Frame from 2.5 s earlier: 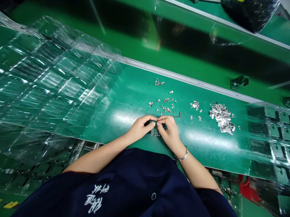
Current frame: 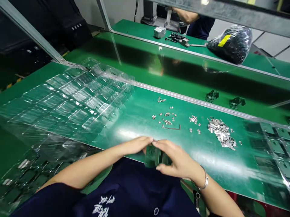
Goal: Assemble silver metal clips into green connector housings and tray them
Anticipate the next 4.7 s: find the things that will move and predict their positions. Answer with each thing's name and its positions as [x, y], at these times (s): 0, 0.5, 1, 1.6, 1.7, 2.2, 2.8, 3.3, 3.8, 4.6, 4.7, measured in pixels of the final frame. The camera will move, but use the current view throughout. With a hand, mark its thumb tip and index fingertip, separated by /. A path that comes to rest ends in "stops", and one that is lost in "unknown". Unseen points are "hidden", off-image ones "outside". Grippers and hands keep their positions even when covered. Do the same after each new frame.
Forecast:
green connector housing: [154, 156] [167, 139] [167, 139] [167, 139] [167, 139] [167, 139] [165, 140] [163, 142] [164, 144] [164, 140] [165, 139]
small silver metal clip: hidden hidden hidden [156, 101] [160, 111] [163, 146] [182, 141] [167, 143] [169, 142] hidden hidden
left hand: [153, 135]/[156, 145] [157, 98]/[159, 99] [156, 95]/[157, 97] [157, 98]/[157, 101] [160, 106]/[160, 110] [166, 145]/[163, 145] [162, 149]/[168, 131] [163, 147]/[168, 138] [162, 148]/[168, 139] [164, 138]/[166, 134] [163, 138]/[166, 134]
right hand: [156, 163]/[151, 143] [172, 142]/[173, 129] [177, 136]/[176, 125] [176, 134]/[175, 124] [170, 131]/[170, 119] [166, 147]/[164, 149] [182, 143]/[181, 145] [170, 142]/[168, 144] [170, 141]/[169, 143] [168, 138]/[167, 140] [168, 137]/[166, 139]

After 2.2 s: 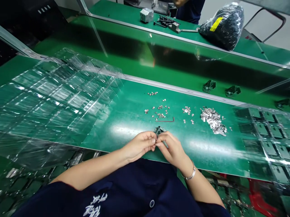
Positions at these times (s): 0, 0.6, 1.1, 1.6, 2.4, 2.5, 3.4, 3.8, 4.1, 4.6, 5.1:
green connector housing: [159, 131] [158, 134] [157, 137] [157, 139] [158, 134] [158, 133] [154, 132] [158, 136] stops
small silver metal clip: [156, 140] [175, 134] [161, 137] [162, 136] hidden hidden hidden hidden hidden hidden hidden
left hand: [158, 139]/[156, 140] [157, 143]/[162, 125] [158, 141]/[162, 131] [156, 142]/[162, 132] [157, 132]/[160, 128] [157, 132]/[160, 127] [155, 131]/[156, 131] [154, 131]/[156, 126] [152, 128]/[154, 127] [153, 126]/[156, 126] [165, 138]/[164, 141]
right hand: [158, 142]/[157, 144] [175, 135]/[175, 138] [163, 136]/[162, 138] [164, 135]/[163, 137] [162, 132]/[160, 134] [161, 131]/[160, 133] [158, 131]/[156, 132] [182, 116]/[179, 116] [184, 113]/[182, 114] [182, 112]/[180, 112] [167, 135]/[162, 136]

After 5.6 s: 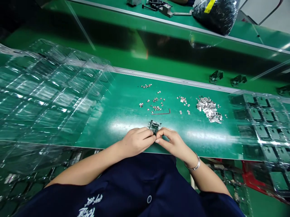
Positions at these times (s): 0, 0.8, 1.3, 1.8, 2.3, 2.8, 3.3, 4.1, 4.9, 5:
green connector housing: [155, 127] [154, 129] [153, 132] [150, 137] [150, 139] [149, 134] [145, 123] [144, 123] [147, 130] [148, 129]
L-shaped hex key: [162, 113] [162, 113] [162, 113] [162, 113] [162, 113] [155, 114] [153, 120] [154, 120] [163, 113] [163, 113]
left hand: [154, 139]/[154, 139] [155, 133]/[157, 123] [154, 133]/[156, 126] [152, 130]/[153, 130] [150, 131]/[152, 131] [147, 144]/[146, 126] [140, 129]/[143, 112] [140, 129]/[142, 116] [146, 135]/[150, 121] [145, 135]/[148, 120]
right hand: [157, 139]/[158, 141] [161, 126]/[160, 127] [158, 127]/[156, 128] [155, 129]/[154, 131] [155, 130]/[153, 132] [158, 116]/[157, 116] [155, 121]/[153, 123] [155, 121]/[153, 122] [201, 111]/[200, 111] [201, 111]/[200, 112]

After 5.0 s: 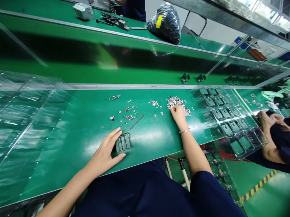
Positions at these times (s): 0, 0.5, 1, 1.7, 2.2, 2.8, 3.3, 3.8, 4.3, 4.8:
green connector housing: [123, 142] [120, 141] [118, 140] [120, 141] [122, 141] [169, 78] [173, 78] stops
green connector housing: hidden hidden hidden hidden hidden hidden hidden outside [128, 139] [129, 142]
flat silver metal clip: [171, 108] [133, 132] [121, 149] [122, 135] hidden hidden hidden hidden hidden hidden
left hand: [122, 149]/[122, 132] [128, 136]/[133, 137] [117, 145]/[118, 155] [121, 135]/[123, 134] [106, 133]/[107, 129] [53, 136]/[61, 137] outside outside [103, 119]/[106, 116] [106, 100]/[109, 101]
right hand: [172, 109]/[172, 111] [136, 131]/[137, 133] [124, 146]/[121, 148] [123, 135]/[122, 136] [128, 141]/[126, 128] [168, 65]/[170, 72] unknown

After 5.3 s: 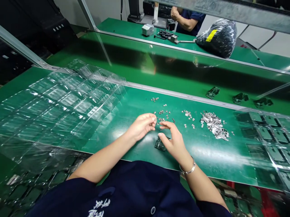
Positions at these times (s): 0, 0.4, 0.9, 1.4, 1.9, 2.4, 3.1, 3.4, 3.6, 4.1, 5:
green connector housing: [161, 143] [161, 142] [161, 142] [158, 143] [159, 142] [159, 140] [157, 138] [159, 141] [159, 141] [165, 138] [158, 141]
small silver metal clip: [155, 121] [158, 133] [171, 137] [163, 142] hidden hidden hidden hidden hidden hidden hidden
left hand: [157, 118]/[155, 119] [160, 131]/[157, 133] [161, 149]/[165, 134] [159, 149]/[163, 138] [157, 143]/[163, 134] [158, 138]/[161, 133] [158, 137]/[158, 137] [157, 137]/[160, 131] [155, 135]/[157, 132] [166, 143]/[164, 145] [158, 144]/[163, 136]
right hand: [161, 133]/[161, 124] [159, 134]/[157, 135] [172, 136]/[172, 139] [164, 142]/[164, 144] [163, 139]/[163, 141] [163, 137]/[161, 139] [161, 137]/[157, 137] [173, 130]/[171, 129] [185, 125]/[185, 125] [166, 144]/[166, 146] [166, 140]/[164, 141]

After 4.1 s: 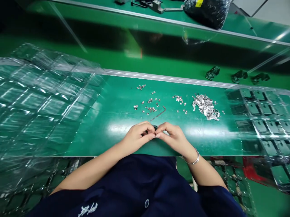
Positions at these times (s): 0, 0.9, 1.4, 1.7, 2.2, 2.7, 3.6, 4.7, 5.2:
green connector housing: [155, 128] [150, 131] [151, 133] [150, 133] [150, 134] [149, 140] [148, 130] [140, 128] [140, 128]
L-shaped hex key: [159, 115] [159, 115] [159, 115] [159, 115] [159, 115] [159, 115] [154, 123] [147, 123] [147, 123]
left hand: [156, 134]/[154, 136] [150, 135]/[155, 125] [150, 136]/[154, 128] [150, 137]/[154, 129] [152, 140]/[153, 128] [147, 128]/[147, 132] [141, 125]/[143, 123] [137, 136]/[137, 122] [137, 136]/[136, 122]
right hand: [156, 135]/[156, 136] [157, 129]/[156, 131] [156, 131]/[155, 133] [156, 131]/[155, 133] [157, 129]/[156, 130] [151, 129]/[150, 131] [157, 125]/[154, 126] [151, 124]/[150, 126] [152, 126]/[152, 130]

